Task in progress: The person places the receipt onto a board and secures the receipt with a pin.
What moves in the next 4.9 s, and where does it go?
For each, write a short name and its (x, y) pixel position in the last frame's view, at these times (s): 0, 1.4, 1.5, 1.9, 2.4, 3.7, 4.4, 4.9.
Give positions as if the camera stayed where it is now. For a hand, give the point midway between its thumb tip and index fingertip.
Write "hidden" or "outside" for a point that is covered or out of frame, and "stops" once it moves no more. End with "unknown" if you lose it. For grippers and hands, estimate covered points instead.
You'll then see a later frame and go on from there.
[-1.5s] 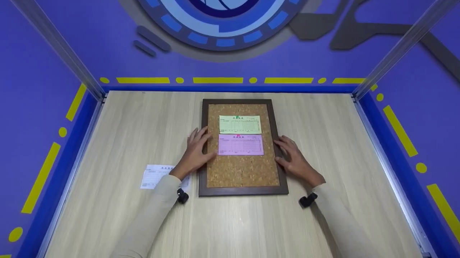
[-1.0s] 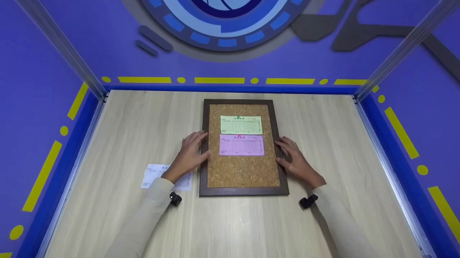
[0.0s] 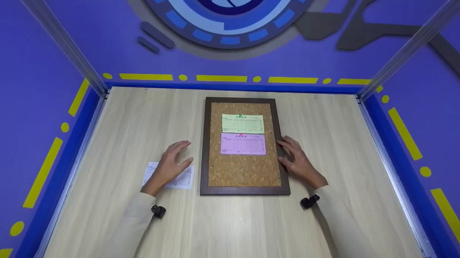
white paper receipt: (168, 176) (168, 176) (168, 176) (168, 176) (168, 176) (169, 170) (169, 165) (169, 163)
left hand: (194, 153) (163, 165) (161, 165) (155, 167) (153, 167) (152, 167) (151, 160) (151, 157)

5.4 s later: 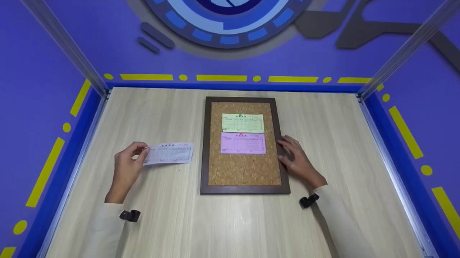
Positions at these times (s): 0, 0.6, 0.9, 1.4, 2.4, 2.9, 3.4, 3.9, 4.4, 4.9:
white paper receipt: (167, 153) (167, 150) (170, 150) (177, 146) (188, 145) (196, 145) (205, 146) (211, 146) (215, 146) (221, 146)
left hand: (151, 152) (153, 147) (155, 146) (162, 143) (173, 141) (181, 141) (191, 141) (197, 141) (201, 140) (207, 140)
right hand: (280, 151) (280, 151) (280, 151) (280, 151) (280, 151) (280, 151) (280, 150) (277, 151) (274, 153) (266, 155)

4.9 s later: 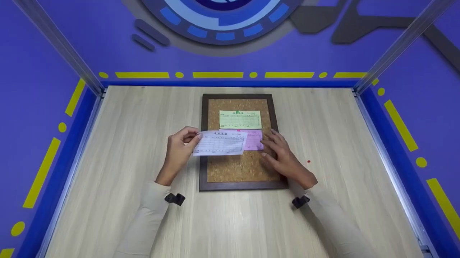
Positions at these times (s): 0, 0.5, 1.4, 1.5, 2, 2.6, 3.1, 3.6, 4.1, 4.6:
white paper receipt: (219, 143) (228, 142) (236, 144) (236, 144) (240, 146) (242, 152) (241, 154) (241, 157) (242, 159) (242, 161)
left hand: (205, 137) (213, 136) (220, 137) (221, 137) (223, 141) (224, 147) (223, 149) (223, 151) (223, 153) (224, 156)
right hand: (264, 150) (256, 151) (258, 151) (258, 151) (265, 154) (267, 159) (265, 162) (265, 166) (264, 168) (266, 170)

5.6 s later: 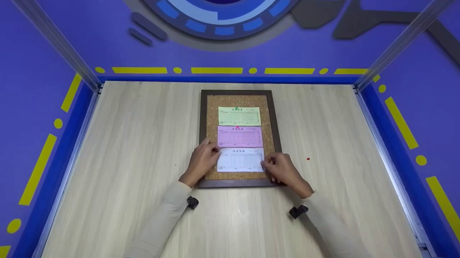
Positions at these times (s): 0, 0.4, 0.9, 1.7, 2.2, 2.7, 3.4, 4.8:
right hand: (266, 167) (266, 167) (266, 167) (267, 165) (271, 157) (280, 154) (282, 153) (294, 152)

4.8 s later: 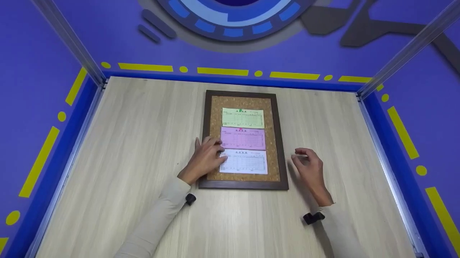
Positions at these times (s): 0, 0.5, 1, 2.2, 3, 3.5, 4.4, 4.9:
right hand: (296, 156) (301, 157) (304, 158) (306, 162) (310, 166) (310, 167) (312, 165) (308, 162)

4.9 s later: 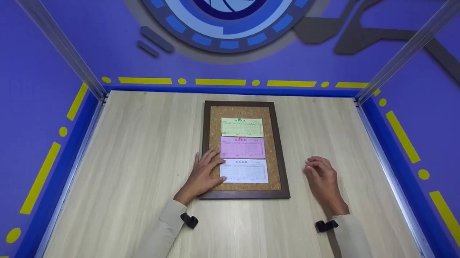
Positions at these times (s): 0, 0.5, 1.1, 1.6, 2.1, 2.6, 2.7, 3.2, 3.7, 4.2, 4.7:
red push pin: (305, 166) (291, 162) (275, 160) (267, 159) (265, 158) (263, 157) (262, 157) (258, 156) (251, 157) (247, 158) (245, 157)
right hand: (309, 169) (294, 167) (278, 164) (272, 163) (271, 162) (267, 162) (267, 162) (261, 161) (255, 162) (251, 163) (248, 162)

